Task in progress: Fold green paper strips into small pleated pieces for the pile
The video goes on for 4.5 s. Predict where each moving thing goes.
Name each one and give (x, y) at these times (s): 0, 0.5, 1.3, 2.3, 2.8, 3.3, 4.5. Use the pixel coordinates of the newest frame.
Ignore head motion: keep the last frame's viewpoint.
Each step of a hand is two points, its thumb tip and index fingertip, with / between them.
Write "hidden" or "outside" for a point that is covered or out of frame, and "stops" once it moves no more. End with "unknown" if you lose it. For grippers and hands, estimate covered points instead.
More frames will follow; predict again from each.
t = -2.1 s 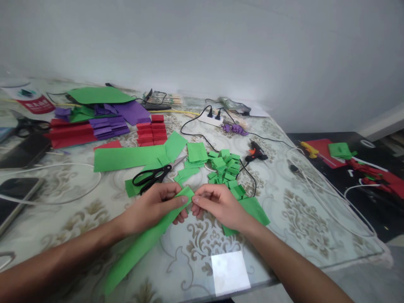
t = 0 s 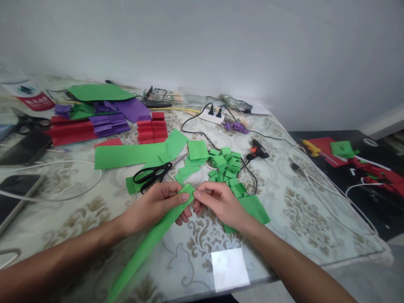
long green paper strip: (151, 238) (153, 237) (153, 237) (166, 239) stops
left hand: (193, 195)/(188, 207) (193, 194)/(189, 207) (189, 188)/(185, 202) (192, 197)/(174, 206) (191, 197)/(171, 205) (191, 197)/(174, 205) (190, 195)/(175, 205)
right hand: (192, 192)/(195, 203) (192, 193)/(195, 202) (190, 198)/(193, 206) (193, 192)/(195, 199) (195, 188)/(198, 194) (197, 188)/(197, 194) (192, 193)/(196, 205)

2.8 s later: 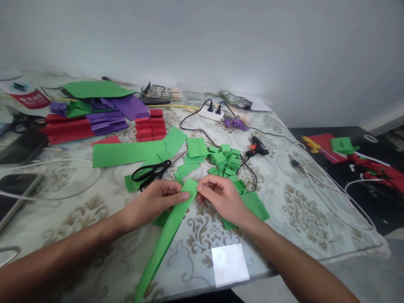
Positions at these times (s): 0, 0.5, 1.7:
right hand: (194, 185)/(197, 192) (196, 185)/(196, 192) (191, 190)/(195, 203)

